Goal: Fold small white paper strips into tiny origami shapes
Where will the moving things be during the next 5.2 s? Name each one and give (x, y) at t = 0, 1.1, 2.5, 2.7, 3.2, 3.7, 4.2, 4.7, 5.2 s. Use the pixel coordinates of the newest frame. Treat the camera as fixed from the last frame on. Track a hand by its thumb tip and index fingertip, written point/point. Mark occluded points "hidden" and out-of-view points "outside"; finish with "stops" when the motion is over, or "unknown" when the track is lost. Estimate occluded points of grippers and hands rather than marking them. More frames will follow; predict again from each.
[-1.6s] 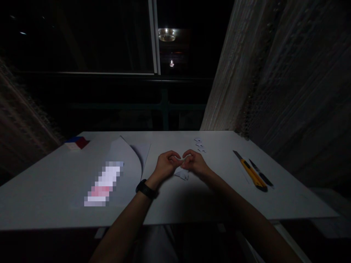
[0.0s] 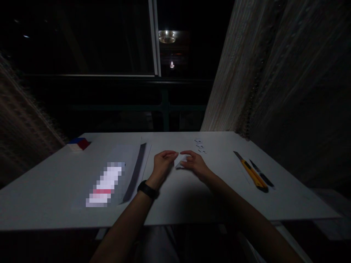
left hand: (179, 155)/(176, 154) (178, 156)/(177, 158) (182, 161)/(181, 163) stops
right hand: (182, 164)/(181, 154) (182, 169)/(178, 159) (183, 170)/(180, 165) (182, 171)/(180, 166) (181, 171)/(180, 166) (180, 170)/(179, 167) (180, 169)/(180, 168) (180, 168)/(181, 168) (181, 166)/(180, 164)

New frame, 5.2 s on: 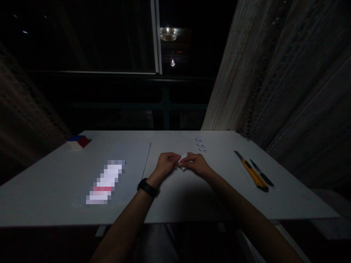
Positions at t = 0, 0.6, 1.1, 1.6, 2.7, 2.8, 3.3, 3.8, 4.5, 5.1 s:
left hand: (182, 157)/(181, 160) (184, 157)/(181, 155) (181, 156)/(179, 160) (180, 155)/(179, 159) (178, 152)/(179, 155) (182, 154)/(180, 153) (183, 158)/(181, 159) (182, 158)/(181, 159) (183, 160)/(183, 161) (182, 156)/(180, 160)
right hand: (181, 165)/(180, 163) (181, 161)/(182, 160) (182, 162)/(183, 154) (181, 162)/(181, 158) (182, 159)/(185, 160) (183, 159)/(185, 159) (182, 160)/(185, 160) (182, 159)/(184, 157) (183, 160)/(186, 158) (181, 164)/(184, 156)

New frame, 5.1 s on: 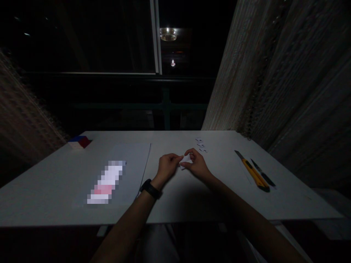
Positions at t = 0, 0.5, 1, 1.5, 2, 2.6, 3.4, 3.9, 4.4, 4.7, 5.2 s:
left hand: (182, 157)/(181, 160) (182, 156)/(181, 158) (183, 157)/(181, 159) (183, 158)/(183, 160) (184, 160)/(184, 161) (185, 162)/(185, 163) (186, 163)/(184, 164) (183, 160)/(181, 161) (183, 158)/(182, 159) (181, 157)/(181, 154) (184, 159)/(183, 157)
right hand: (181, 164)/(185, 156) (181, 163)/(184, 152) (181, 163)/(184, 152) (180, 167)/(183, 154) (179, 168)/(181, 155) (181, 169)/(181, 157) (182, 171)/(181, 159) (186, 163)/(183, 157) (185, 159)/(185, 153) stops

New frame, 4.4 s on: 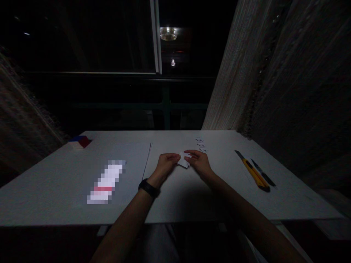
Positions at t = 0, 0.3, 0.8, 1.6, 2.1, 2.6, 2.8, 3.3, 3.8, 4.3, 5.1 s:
small white folded paper: (183, 161) (182, 162) (183, 164) (183, 164) (183, 165) (183, 164) (183, 165) (183, 165) (184, 165) (184, 165) (183, 168)
right hand: (185, 158)/(185, 153) (184, 158)/(185, 157) (185, 157)/(186, 159) (185, 157)/(186, 158) (185, 157)/(185, 159) (184, 157)/(186, 159) (185, 157)/(186, 160) (185, 157)/(187, 160) (187, 157)/(187, 160) (186, 157)/(190, 155) (184, 161)/(189, 158)

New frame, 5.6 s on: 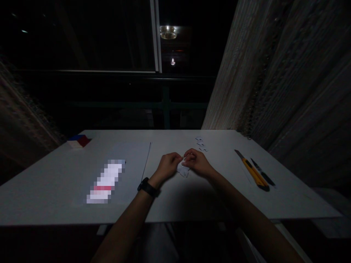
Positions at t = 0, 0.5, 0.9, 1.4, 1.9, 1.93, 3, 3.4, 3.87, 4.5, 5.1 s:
small white folded paper: (183, 168) (184, 170) (184, 171) (183, 166) (183, 166) (184, 166) (184, 166) (180, 157) (179, 157) (182, 160) (178, 159)
left hand: (182, 159)/(183, 161) (184, 160)/(186, 163) (186, 161)/(186, 164) (183, 156)/(181, 159) (182, 156)/(181, 160) (182, 156)/(181, 160) (184, 160)/(184, 161) (176, 151)/(175, 154) (179, 154)/(177, 154) (183, 157)/(181, 155) (179, 152)/(177, 154)
right hand: (183, 164)/(185, 158) (182, 168)/(186, 160) (183, 169)/(186, 159) (185, 163)/(184, 157) (183, 160)/(184, 159) (183, 161)/(184, 159) (182, 169)/(180, 158) (183, 163)/(184, 154) (182, 163)/(183, 150) (183, 162)/(183, 154) (181, 162)/(183, 150)

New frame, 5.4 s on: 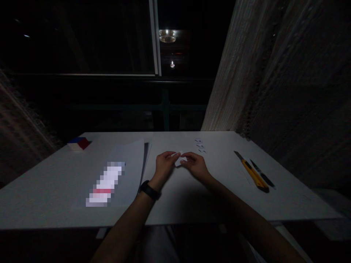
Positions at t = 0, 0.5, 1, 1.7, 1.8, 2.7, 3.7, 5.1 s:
left hand: (180, 154)/(178, 155) (182, 157)/(179, 154) (181, 157)/(176, 155) (183, 160)/(181, 156) (184, 161)/(182, 156) (184, 161)/(182, 160) (186, 165)/(183, 160) (185, 165)/(182, 159)

